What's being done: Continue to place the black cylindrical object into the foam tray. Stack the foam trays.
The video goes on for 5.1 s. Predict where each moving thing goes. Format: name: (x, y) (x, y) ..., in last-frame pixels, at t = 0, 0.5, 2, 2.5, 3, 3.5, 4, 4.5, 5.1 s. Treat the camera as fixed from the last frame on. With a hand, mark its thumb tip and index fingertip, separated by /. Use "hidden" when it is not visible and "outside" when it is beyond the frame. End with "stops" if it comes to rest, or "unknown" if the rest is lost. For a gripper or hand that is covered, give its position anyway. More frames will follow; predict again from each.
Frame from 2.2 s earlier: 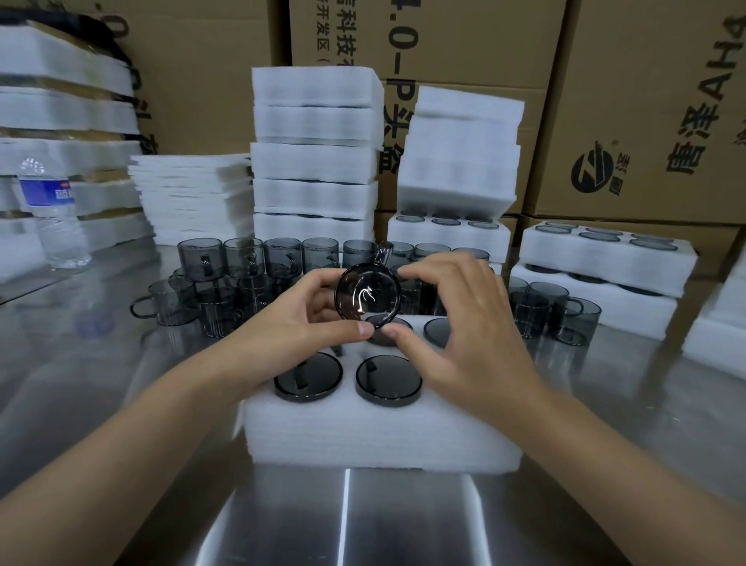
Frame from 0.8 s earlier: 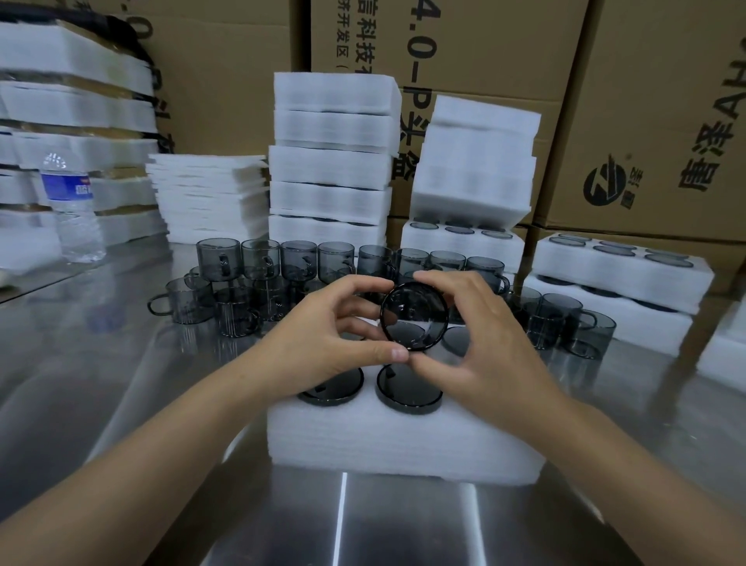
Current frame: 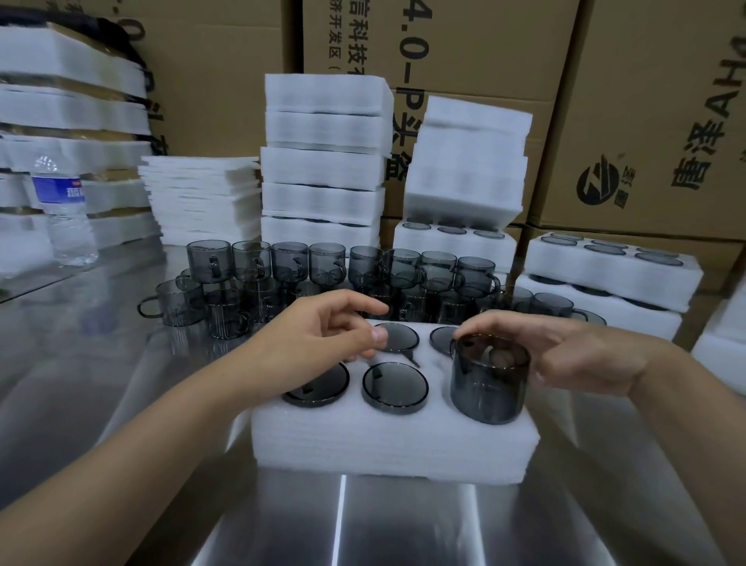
smoky glass cup: (490, 378) (477, 380) (464, 401) (465, 401) (466, 396) (467, 390) (469, 384) (699, 180) (676, 185)
white foam tray filled with cups: (394, 414) (394, 414) (394, 414) (394, 414) (394, 414) (394, 414) (392, 410) (602, 219) (619, 199)
left hand: (384, 334)/(391, 311) (388, 338)/(394, 320) (392, 347)/(405, 336) (392, 381)/(400, 374) (405, 399)/(417, 369) (402, 397)/(413, 371) (359, 432)/(390, 373) (532, 251)/(562, 206) (566, 186)/(608, 171)
right hand: (542, 390)/(455, 349) (494, 395)/(439, 348) (410, 355)/(390, 326) (405, 359)/(388, 329) (402, 391)/(386, 331) (395, 368)/(386, 332) (423, 450)/(391, 373) (649, 242)/(596, 182) (650, 214)/(636, 179)

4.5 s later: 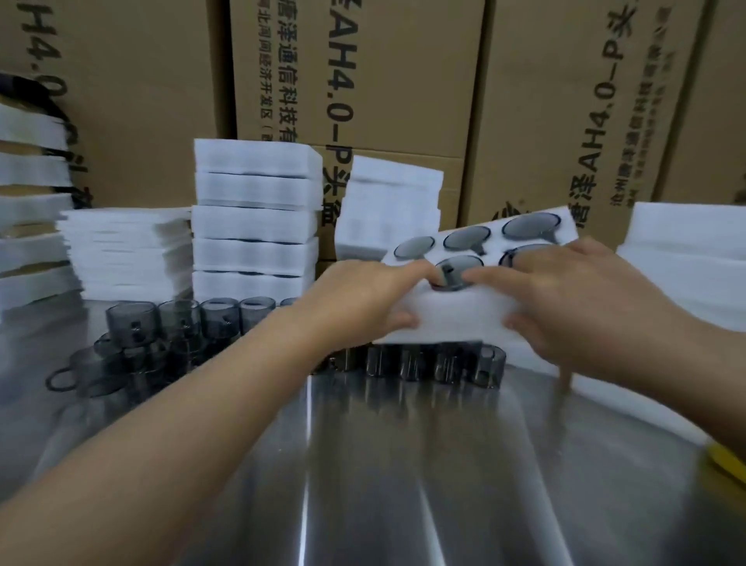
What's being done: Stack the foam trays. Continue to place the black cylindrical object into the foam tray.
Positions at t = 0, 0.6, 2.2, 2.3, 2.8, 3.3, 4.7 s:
smoky glass cup: (530, 254) (546, 238) hidden hidden hidden hidden hidden
white foam tray filled with cups: (466, 286) (506, 249) (496, 281) stops
white six-slot foam tray: hidden hidden (573, 192) (494, 213) (307, 395) (296, 436) (320, 460)
left hand: (421, 311)/(440, 274) (466, 239)/(497, 227) (298, 387)/(319, 353) (281, 374)/(302, 344) (201, 300)/(219, 292) (269, 394)/(289, 379) (284, 407)/(310, 400)
right hand: (498, 305)/(457, 259) (530, 262)/(517, 233) (593, 232)/(597, 219) (527, 256)/(521, 245) (405, 405)/(386, 402) (433, 376)/(410, 361) (428, 360)/(415, 344)

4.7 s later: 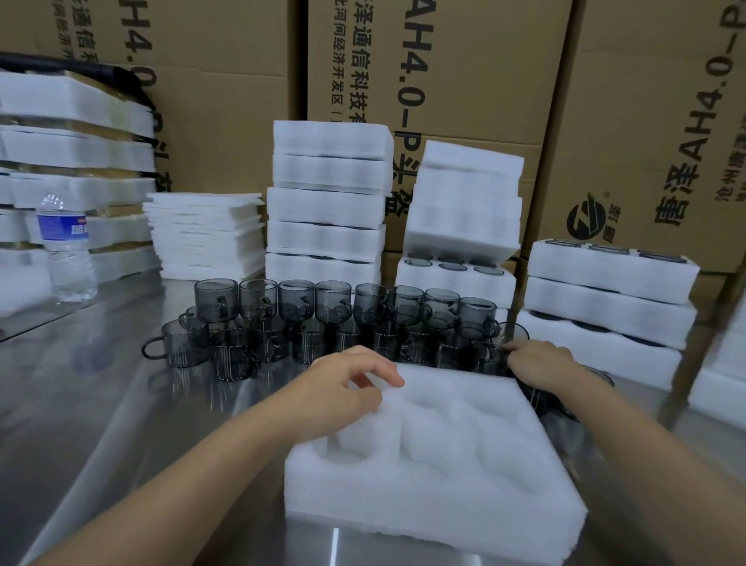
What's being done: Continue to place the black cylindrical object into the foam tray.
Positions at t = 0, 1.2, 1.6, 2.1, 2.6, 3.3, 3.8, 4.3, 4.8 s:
smoky glass cup: (508, 347) (512, 357) (545, 295) (410, 332) (414, 354) (419, 339) (402, 343) (395, 340) (370, 357)
left hand: (375, 394)/(406, 389) (377, 392)/(410, 388) (378, 393)/(409, 388) (364, 353)/(383, 333) (377, 340)/(391, 347) (400, 378)/(399, 385) (400, 386)/(379, 330) (388, 349)/(380, 314) (369, 343)/(376, 337)
right hand: (516, 358)/(497, 340) (521, 366)/(511, 343) (538, 287)/(557, 297) (405, 312)/(413, 313) (390, 380)/(396, 323) (420, 366)/(421, 300) (419, 365)/(400, 310) (403, 366)/(398, 300) (394, 357)/(386, 326)

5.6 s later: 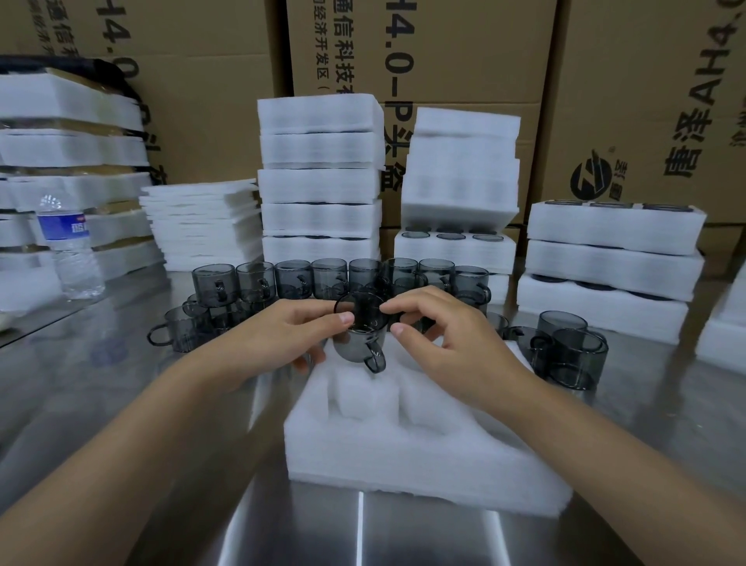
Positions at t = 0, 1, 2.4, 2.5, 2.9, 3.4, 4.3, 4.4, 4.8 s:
smoky glass cup: (359, 328) (358, 338) (356, 346) (356, 348) (355, 353) (354, 353) (359, 356) stops
left hand: (354, 310)/(367, 310) (342, 305)/(356, 322) (364, 337)/(371, 314) (363, 340)/(371, 318) (367, 353)/(374, 330) (368, 355)/(375, 337) (370, 353)/(377, 340) stops
right hand: (394, 326)/(374, 312) (387, 337)/(363, 317) (385, 343)/(366, 328) (386, 343)/(366, 332) (384, 350)/(366, 345) (386, 359)/(362, 347) (468, 293)/(461, 250) (470, 294)/(461, 254) (475, 266)/(469, 256)

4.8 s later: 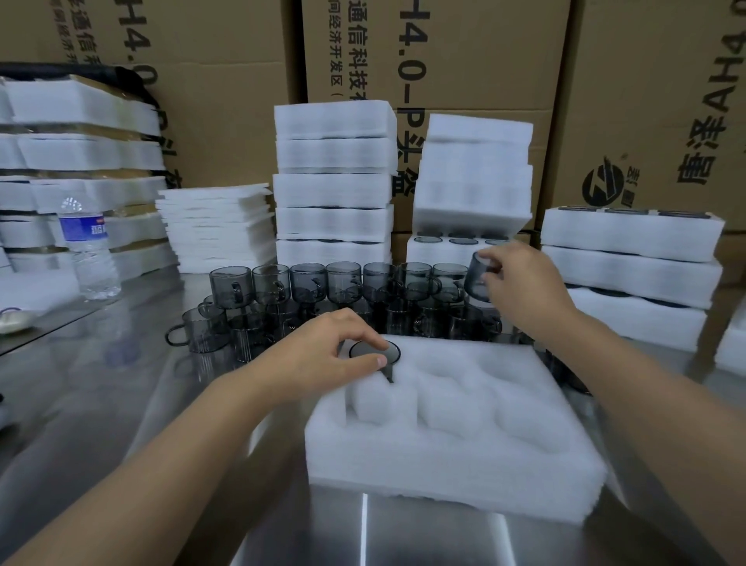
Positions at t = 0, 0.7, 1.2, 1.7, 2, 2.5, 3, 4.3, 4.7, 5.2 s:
white six-slot foam tray: (449, 425) (449, 425) (449, 425) (449, 425) (449, 425) (449, 425) (449, 425) (449, 425) (449, 425) (413, 422)
smoky glass cup: (483, 277) (433, 283) (428, 292) (428, 305) (432, 301) (436, 302) (458, 329) (445, 355) (443, 359) (402, 359)
left hand: (388, 356)/(396, 346) (394, 291)/(414, 300) (404, 303)/(415, 314) (402, 308)/(400, 270) (407, 342)/(407, 298) (414, 330)/(403, 302) (400, 349)/(418, 326) (395, 353)/(426, 340) (395, 357)/(423, 355) (391, 354)/(384, 365)
right hand: (491, 271)/(485, 261) (421, 305)/(395, 287) (409, 330)/(412, 275) (404, 345)/(416, 268) (405, 339)/(423, 266) (408, 339)/(422, 269) (446, 325)/(427, 300) (436, 337)/(427, 328) (430, 347)/(417, 340) (428, 321)/(413, 322)

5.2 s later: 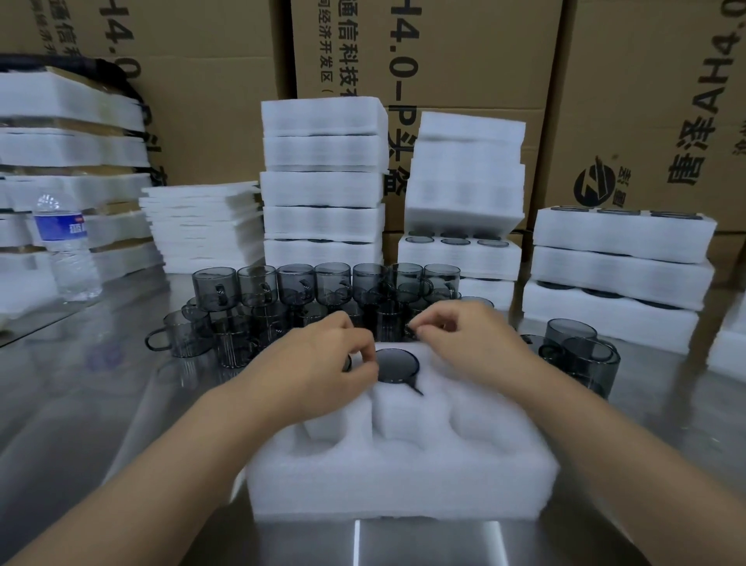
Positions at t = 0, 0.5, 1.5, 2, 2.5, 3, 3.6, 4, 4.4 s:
smoky glass cup: hidden (502, 348) (403, 309) (394, 319) (394, 315) (408, 304) (419, 306) (447, 322) (454, 343)
left hand: (379, 359)/(372, 372) (375, 357)/(357, 372) (381, 349)/(367, 261) (379, 351)/(377, 302) (371, 358)/(364, 356) (369, 356)/(404, 348) (363, 362)/(421, 354) (366, 360)/(426, 334) (367, 360)/(413, 348)
right hand: (418, 325)/(402, 326) (478, 336)/(480, 329) (411, 328)/(409, 321) (410, 343)/(402, 335) (419, 329)/(400, 305) (413, 335)/(412, 274) (403, 339)/(419, 270) (430, 313)/(453, 265) (448, 320)/(450, 269)

